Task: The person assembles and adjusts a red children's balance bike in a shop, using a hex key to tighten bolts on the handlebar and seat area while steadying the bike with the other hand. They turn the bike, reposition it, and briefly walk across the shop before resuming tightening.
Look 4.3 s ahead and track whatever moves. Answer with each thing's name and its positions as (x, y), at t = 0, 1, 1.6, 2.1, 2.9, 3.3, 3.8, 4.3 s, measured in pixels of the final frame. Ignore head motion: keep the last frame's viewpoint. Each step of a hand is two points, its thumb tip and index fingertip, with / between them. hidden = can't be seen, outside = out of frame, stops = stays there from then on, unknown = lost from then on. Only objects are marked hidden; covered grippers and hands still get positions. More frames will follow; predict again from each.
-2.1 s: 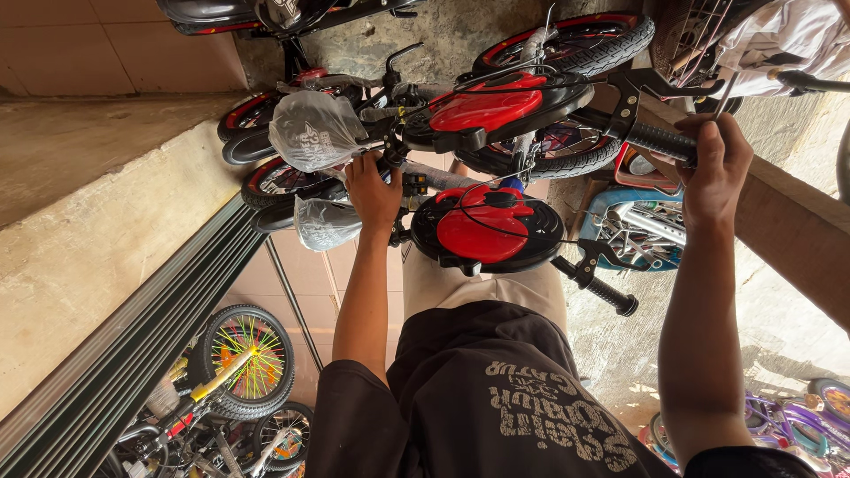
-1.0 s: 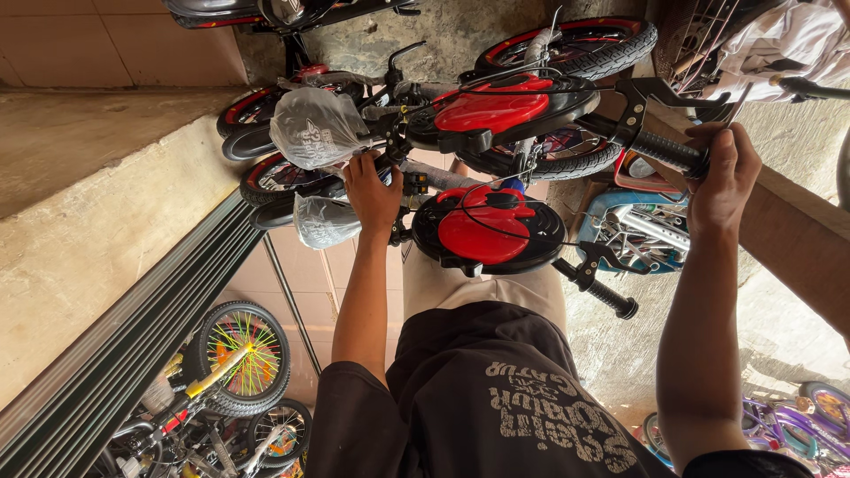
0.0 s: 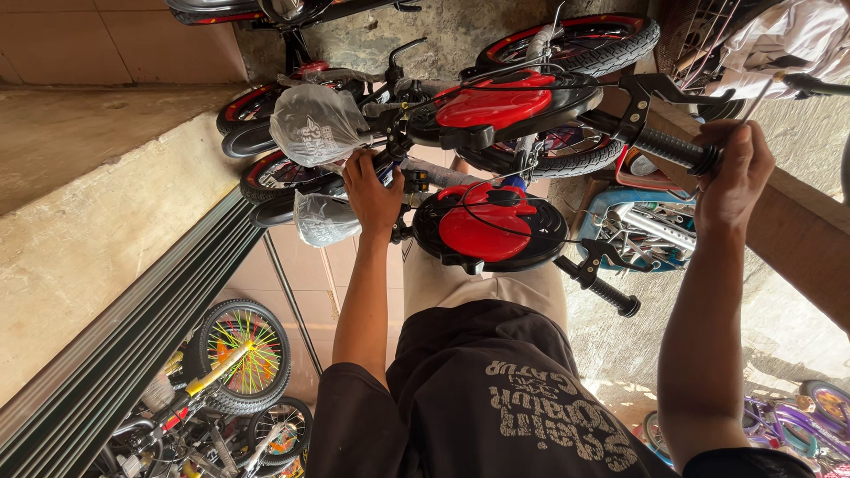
metal hex key: (754, 108) (770, 120) (767, 118) (767, 115) (769, 117) (724, 130) (762, 92) (763, 99)
right hand: (749, 130)/(707, 139) (774, 132)/(726, 143) (769, 129)/(721, 140) (769, 125)/(721, 137) (770, 128)/(722, 140) (728, 146)/(699, 154) (731, 115)/(724, 134) (746, 117)/(721, 135)

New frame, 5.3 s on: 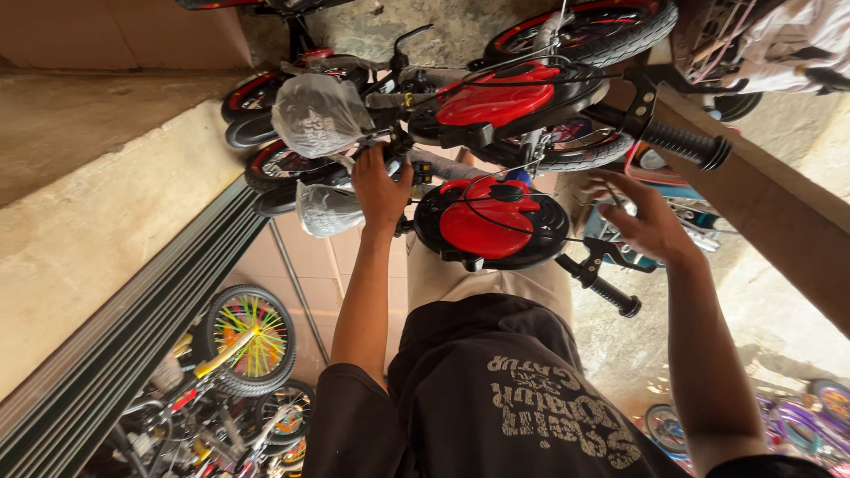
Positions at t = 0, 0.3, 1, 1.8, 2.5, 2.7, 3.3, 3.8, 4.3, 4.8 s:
metal hex key: (614, 198) (567, 148) (553, 157) (562, 126) (555, 117) (556, 120) (558, 129) (560, 136) (561, 151) (655, 128)
left hand: (407, 161)/(385, 146) (417, 173)/(399, 162) (419, 161)/(403, 157) (422, 159)/(407, 156) (422, 161)/(409, 158) (421, 160)/(409, 157) (418, 160)/(406, 161) (426, 160)/(410, 155) (425, 161)/(412, 155) (419, 169)/(403, 157)
right hand: (606, 204)/(597, 174) (573, 168)/(572, 162) (556, 173)/(558, 169) (566, 134)/(572, 129) (571, 121)/(558, 106) (574, 118)/(563, 106) (560, 126)/(563, 123) (570, 192)/(575, 148) (563, 193)/(565, 152) (631, 157)/(636, 148)

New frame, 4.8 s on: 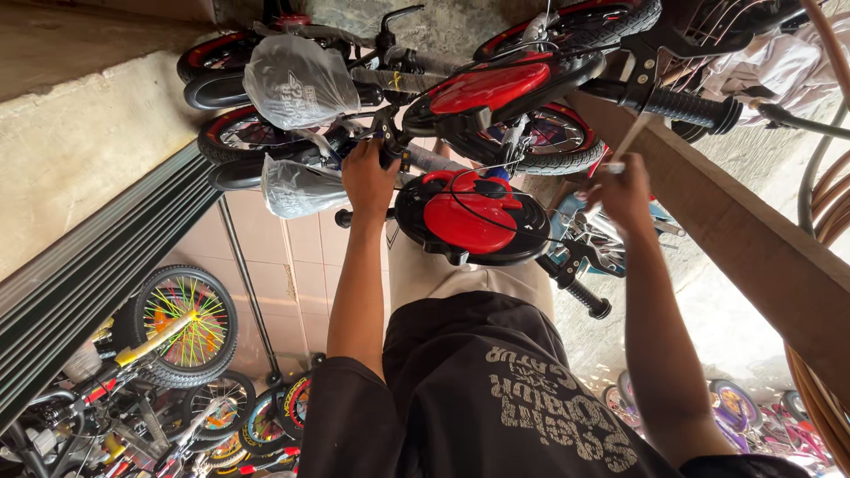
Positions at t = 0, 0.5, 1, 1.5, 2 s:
metal hex key: (628, 141) (707, 150) (728, 148) (734, 154) (745, 163)
left hand: (398, 156)/(382, 141) (387, 136)/(374, 111) (390, 137)/(378, 119) (391, 142)/(373, 119) (389, 142)/(365, 113)
right hand: (604, 166)/(608, 158) (681, 161)/(675, 164) (698, 157)/(691, 156) (708, 160)/(700, 157) (712, 169)/(705, 167)

